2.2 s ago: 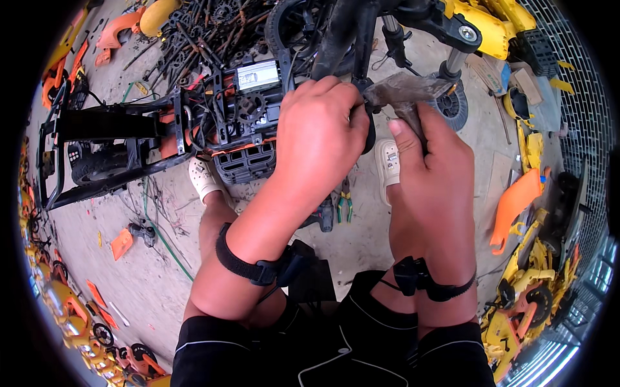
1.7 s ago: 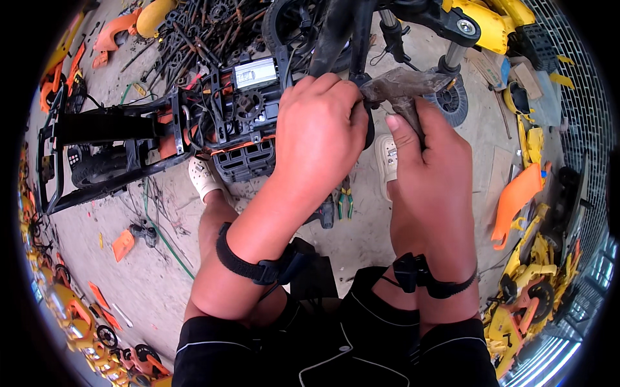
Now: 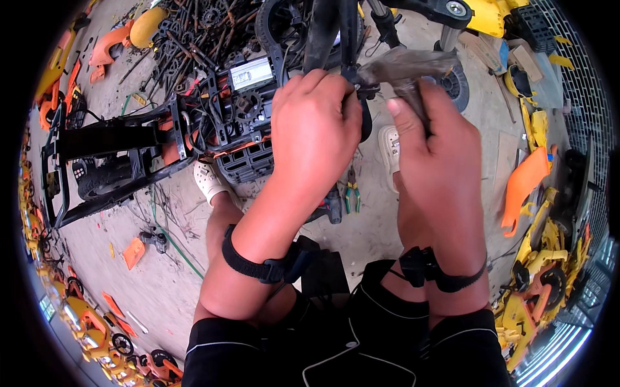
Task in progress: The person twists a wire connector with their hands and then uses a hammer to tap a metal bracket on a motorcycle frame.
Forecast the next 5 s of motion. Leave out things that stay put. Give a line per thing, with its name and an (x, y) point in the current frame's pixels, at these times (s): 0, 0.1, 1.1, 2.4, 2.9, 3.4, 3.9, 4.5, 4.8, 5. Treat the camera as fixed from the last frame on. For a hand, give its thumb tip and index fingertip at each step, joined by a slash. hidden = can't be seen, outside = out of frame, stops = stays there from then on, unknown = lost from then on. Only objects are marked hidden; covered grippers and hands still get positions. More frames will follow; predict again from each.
steel hammer with dark handle: (404, 83) (403, 84) (418, 78) (386, 90) (423, 87) (407, 85) (403, 88) (414, 88) (435, 76) (431, 79)
small silver metal pin: hidden hidden (368, 86) (351, 83) (360, 82) stops
left hand: (350, 98)/(345, 94) (350, 98)/(345, 95) (356, 103)/(359, 92) (331, 113)/(346, 91) (334, 111)/(354, 82) (338, 111)/(353, 84) (340, 111)/(353, 84) (338, 111)/(356, 82) (339, 110)/(351, 82) (341, 100)/(346, 75)
right hand: (390, 104)/(404, 91) (389, 103)/(404, 93) (379, 97)/(389, 81) (370, 98)/(379, 67) (396, 96)/(409, 90) (391, 95)/(407, 99) (391, 98)/(408, 101) (390, 97)/(407, 101) (414, 80)/(418, 87) (414, 79)/(413, 88)

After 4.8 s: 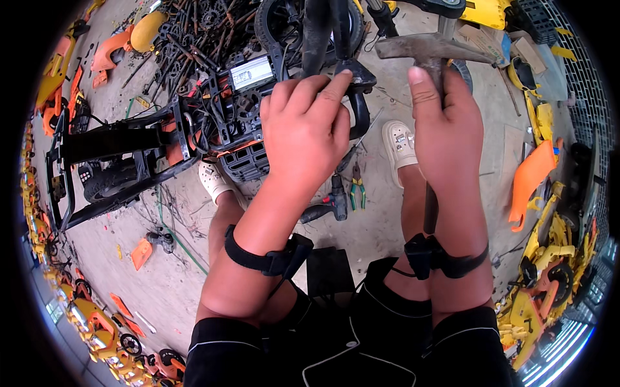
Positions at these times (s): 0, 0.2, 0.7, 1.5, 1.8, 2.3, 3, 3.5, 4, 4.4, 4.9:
steel hammer with dark handle: (430, 67) (426, 70) (414, 74) (396, 84) (389, 84) (409, 75) (397, 82) (393, 82) (397, 78) (401, 78) (414, 71)
small silver metal pin: (358, 77) (358, 78) (357, 80) hidden hidden (349, 69) (346, 75) hidden hidden hidden (351, 76)
left hand: (335, 105)/(345, 77) (337, 96)/(340, 70) (349, 92)/(348, 77) (345, 81)/(337, 73) (342, 76)/(331, 66) (345, 70)/(335, 67) (336, 85)/(330, 77) (340, 86)/(334, 79) stops
right hand: (408, 71)/(414, 78) (409, 71)/(410, 80) (397, 75)/(398, 80) (379, 94)/(392, 85) (376, 94)/(389, 88) (391, 82)/(404, 71) (378, 90)/(395, 84) (380, 93)/(394, 89) (383, 91)/(398, 88) (379, 91)/(396, 92) (391, 81)/(402, 81)

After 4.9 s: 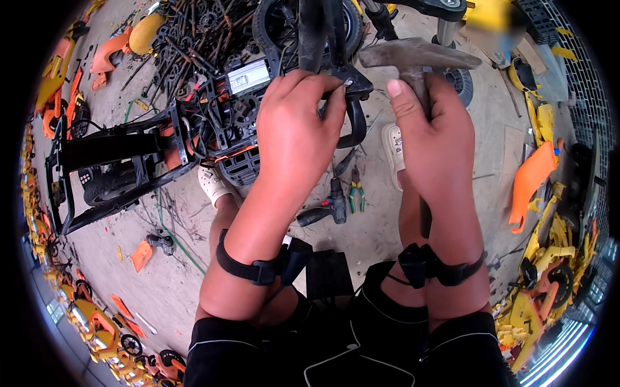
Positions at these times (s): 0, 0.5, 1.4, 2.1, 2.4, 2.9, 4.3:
steel hammer with dark handle: (413, 77) (401, 88) (382, 102) (375, 112) (388, 99) (394, 96) (421, 80)
small silver metal pin: (348, 82) (355, 104) (326, 113) (319, 110) (331, 108) (344, 107) hidden
left hand: (336, 92)/(332, 86) (342, 112)/(340, 107) (320, 124)/(313, 111) (321, 120)/(316, 105) (325, 122)/(318, 95) (333, 116)/(328, 99) (323, 114)/(339, 87)
right hand: (388, 88)/(400, 88) (359, 109)/(371, 92) (333, 111)/(341, 99) (339, 117)/(339, 103) (343, 110)/(346, 101) (352, 102)/(357, 91) (382, 82)/(389, 73)

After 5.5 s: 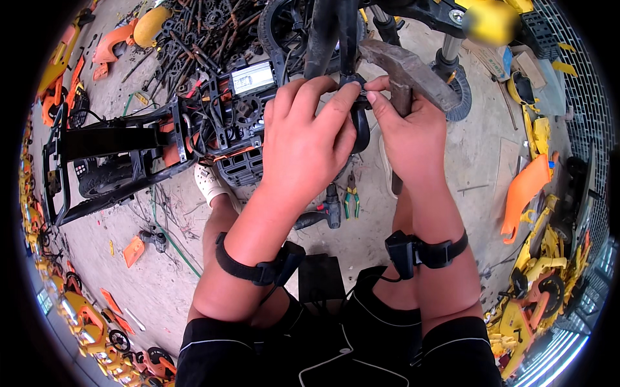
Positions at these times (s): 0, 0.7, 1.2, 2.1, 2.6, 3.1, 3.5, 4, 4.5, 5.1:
steel hammer with dark handle: (401, 93) (398, 96) (415, 104) (408, 93) (401, 94) (400, 95) (402, 93) (448, 85) (444, 61) (459, 60)
left hand: (338, 118)/(355, 88) (337, 122)/(351, 91) (332, 120)/(351, 93) (332, 122)/(351, 93) (329, 123)/(351, 93) (321, 111)/(319, 97) (307, 111)/(294, 111) (294, 116)/(269, 143) (263, 125)/(245, 146) (243, 137)/(231, 158)
right hand: (371, 92)/(373, 83) (370, 90)/(377, 76) (396, 109)/(403, 91) (386, 98)/(400, 90) (383, 99)/(398, 89) (381, 99)/(397, 86) (383, 99)/(404, 88) (399, 86)/(419, 71) (398, 68)/(419, 54) (399, 73)/(427, 72)

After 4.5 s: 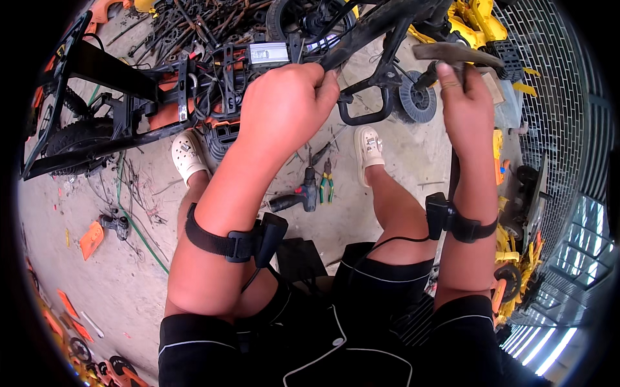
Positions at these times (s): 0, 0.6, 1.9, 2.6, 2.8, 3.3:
steel hammer with dark handle: (457, 69) (462, 70) (422, 77) (445, 69) (423, 87) (468, 70)
left hand: (335, 78)/(307, 93) (319, 81)/(290, 100) (320, 102)/(295, 115) (316, 98)/(292, 110) (320, 100)/(294, 112) (318, 104)/(292, 115)
right hand: (434, 66)/(439, 62) (426, 70)/(436, 74) (411, 76)/(425, 78) (428, 68)/(438, 67) (415, 79)/(430, 79) (441, 64)/(450, 70)

